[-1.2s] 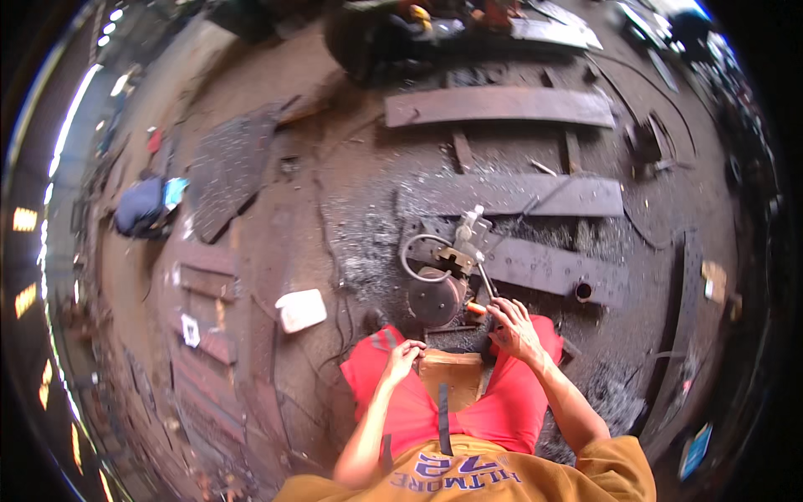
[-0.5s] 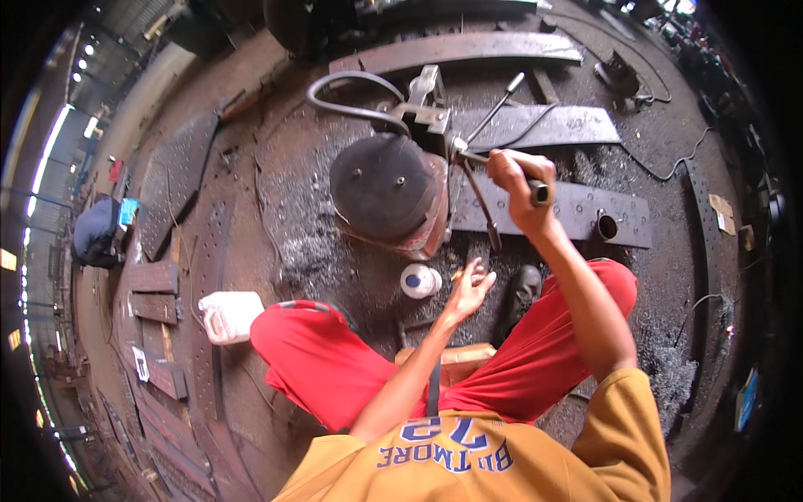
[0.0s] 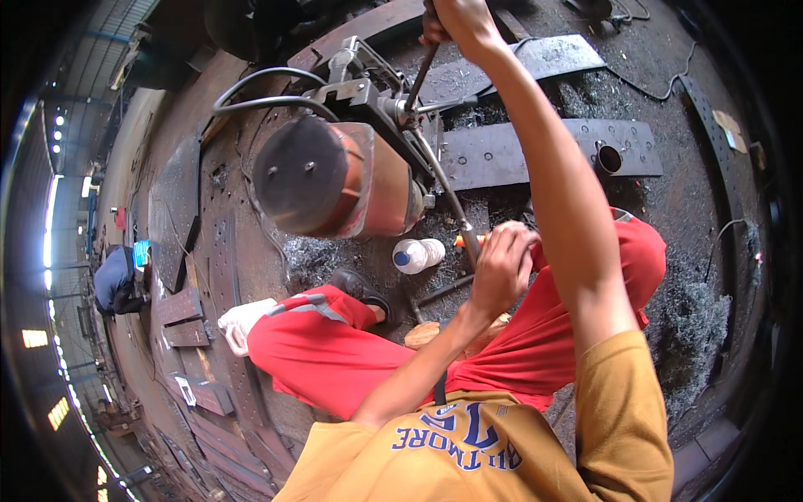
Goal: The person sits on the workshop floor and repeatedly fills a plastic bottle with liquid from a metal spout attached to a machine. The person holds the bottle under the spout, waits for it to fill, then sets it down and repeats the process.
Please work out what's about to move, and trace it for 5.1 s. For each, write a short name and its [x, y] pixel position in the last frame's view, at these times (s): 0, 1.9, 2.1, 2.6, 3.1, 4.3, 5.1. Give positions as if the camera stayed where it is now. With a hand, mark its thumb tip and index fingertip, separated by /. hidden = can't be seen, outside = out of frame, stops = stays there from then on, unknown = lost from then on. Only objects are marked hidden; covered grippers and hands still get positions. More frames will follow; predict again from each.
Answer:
red magnetic drill press with feed handles: [358, 157] [401, 145] [406, 145] [334, 145] [319, 140] [369, 115] [435, 80]
left hand: [531, 248]/[535, 235] outside outside outside [179, 150]/[182, 116] unknown
right hand: outside/[422, 3] [442, 45]/[435, 24] [429, 25]/[430, 20] [456, 100]/[462, 91] [519, 102]/[538, 108] [552, 186]/[568, 189] [594, 171]/[605, 172]

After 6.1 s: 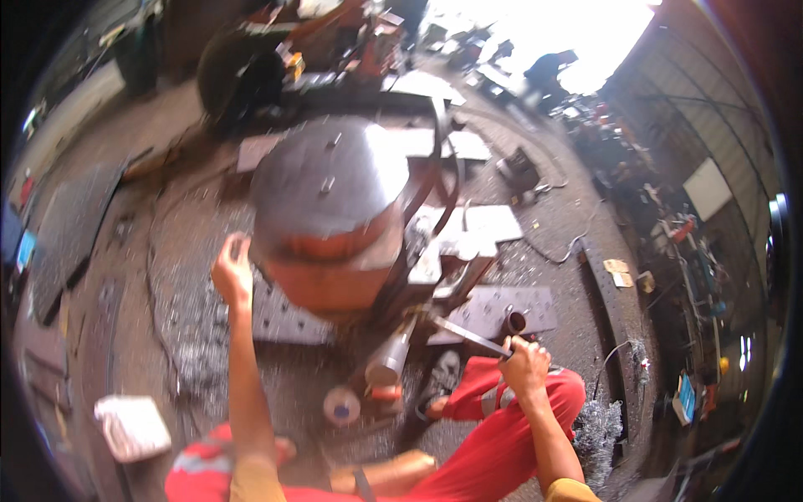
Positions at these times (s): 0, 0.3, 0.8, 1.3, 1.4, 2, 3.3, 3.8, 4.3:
red magnetic drill press with feed handles: [358, 238] [376, 240] [371, 238] [363, 233] [365, 234] [359, 242] [367, 243] [387, 234] [386, 240]
thin flat metal strip: hidden [246, 311] [297, 303] [277, 295] [290, 318] [289, 332] [287, 368] [309, 379] [309, 379]
left hand: [247, 242]/[242, 239] [240, 274]/[235, 274] [299, 311]/[269, 295] [284, 325]/[285, 325] [284, 347]/[282, 346] [287, 356]/[284, 356] [295, 394]/[294, 395] [246, 319]/[245, 310] [243, 327]/[240, 328]

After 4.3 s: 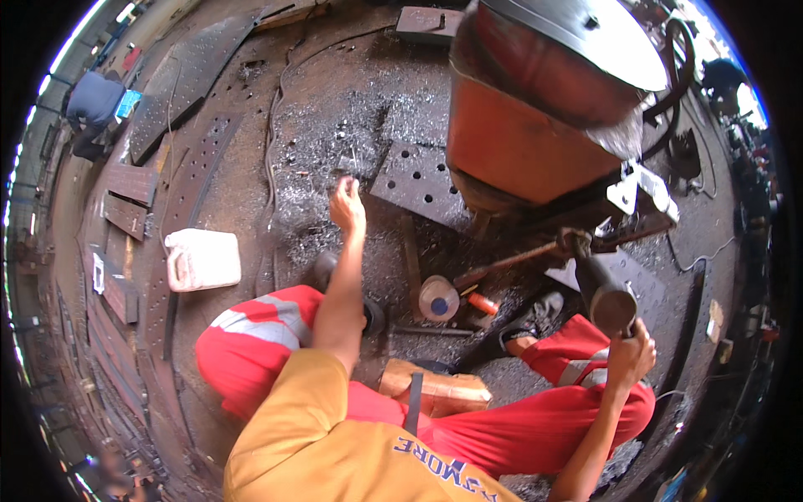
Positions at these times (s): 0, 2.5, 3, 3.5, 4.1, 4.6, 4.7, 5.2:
red magnetic drill press with feed handles: [546, 138] hidden [498, 163] [498, 151] [525, 194] [599, 370] [600, 368] [581, 336]
right hand: [631, 316]/[632, 326] [576, 282]/[597, 274] [572, 273]/[573, 273] [577, 281]/[581, 280] [575, 274]/[590, 266] [527, 229]/[528, 229] [526, 233]/[524, 235] [555, 232]/[545, 229]

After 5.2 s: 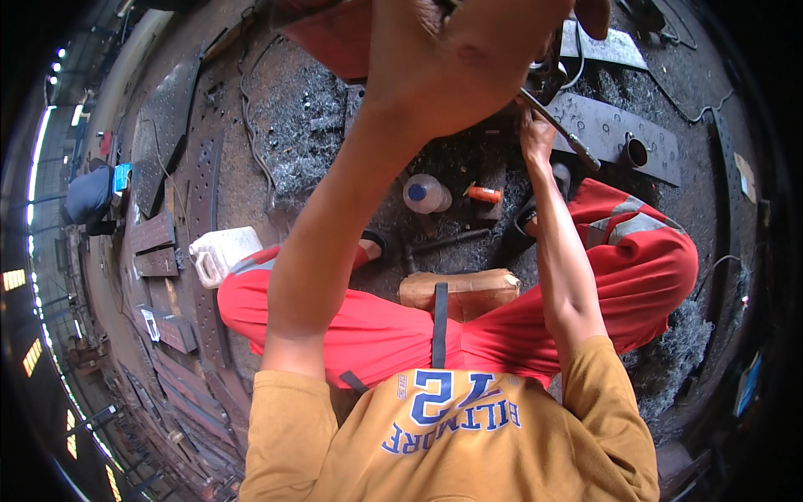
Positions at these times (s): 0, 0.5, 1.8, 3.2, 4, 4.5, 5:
red magnetic drill press with feed handles: [345, 44] [497, 64] outside outside outside outside outside
clear plastic bottle with blue cap: [425, 195] [425, 195] [429, 232] [426, 232] [442, 216] [442, 209] [445, 209]
left hand: outside outside/[509, 10] [436, 10]/[429, 64] [429, 46]/[411, 93] [400, 36]/[402, 77] [384, 10]/[398, 66] [380, 54]/[394, 88]
right hand: [523, 101]/[515, 103] [484, 148]/[491, 149] [436, 258]/[430, 219] [430, 259]/[426, 216] [441, 243]/[443, 204] [441, 234]/[448, 200] [441, 232]/[448, 200]

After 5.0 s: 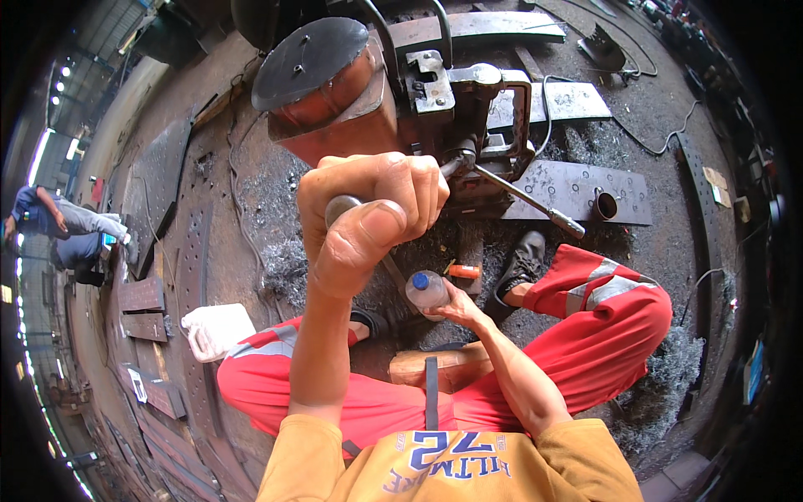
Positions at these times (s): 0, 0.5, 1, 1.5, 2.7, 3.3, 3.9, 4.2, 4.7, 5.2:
red magnetic drill press with feed handles: [389, 119] [388, 116] [386, 117] [386, 125] [497, 181] [464, 237] [465, 241] [462, 236] [453, 246] [456, 242]
clear plastic bottle with blue cap: [428, 291] [441, 283] [453, 292] [440, 298] [434, 318] [426, 312] [422, 308] [457, 275] [429, 296] [436, 306]
left hand: [380, 228]/[387, 235] [384, 234]/[392, 241] [376, 230]/[392, 237] [378, 225]/[390, 230] [437, 242]/[408, 220] [415, 275]/[403, 248] [424, 249]/[410, 230] [440, 221]/[425, 203] [418, 245]/[400, 232] [429, 218]/[408, 211]
right hand: [425, 312]/[430, 280] [433, 285]/[438, 269] [439, 271]/[450, 274] [433, 275]/[437, 277] [433, 292]/[431, 295] [426, 283]/[425, 286] [422, 290]/[417, 292] [447, 262]/[463, 245] [432, 273]/[427, 277] [425, 288]/[433, 284]

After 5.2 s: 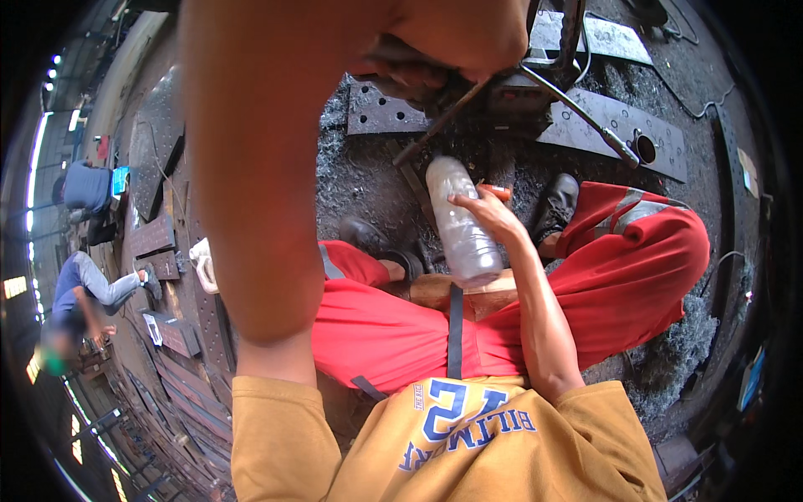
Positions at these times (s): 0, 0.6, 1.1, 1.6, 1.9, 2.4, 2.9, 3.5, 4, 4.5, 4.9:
red magnetic drill press with feed handles: [508, 94] [507, 97] [524, 92] [532, 60] [534, 51] [541, 40] outside [552, 35] [558, 36] [561, 39] [563, 42]
clear plastic bottle with blue cap: [462, 221] [448, 207] [462, 206] [479, 182] [467, 183] [465, 190] [470, 190] [458, 212] [458, 213] stops
left hand: [475, 58]/[446, 57] [441, 61]/[403, 68] [451, 60]/[411, 82] [448, 31]/[429, 50] [449, 24]/[437, 41] [463, 33]/[456, 47] [463, 27]/[460, 37] [482, 46]/[476, 51] [504, 56]/[492, 48] [523, 60]/[489, 49] [528, 59]/[497, 55]
right hand: [452, 199]/[460, 198] [458, 180]/[440, 190] [471, 177]/[453, 192] [480, 188]/[487, 169] [472, 218]/[486, 179] [474, 217]/[490, 178] [468, 219]/[485, 181] [461, 177]/[469, 189] [467, 177]/[472, 194] [471, 182]/[468, 199] [474, 182]/[466, 198]

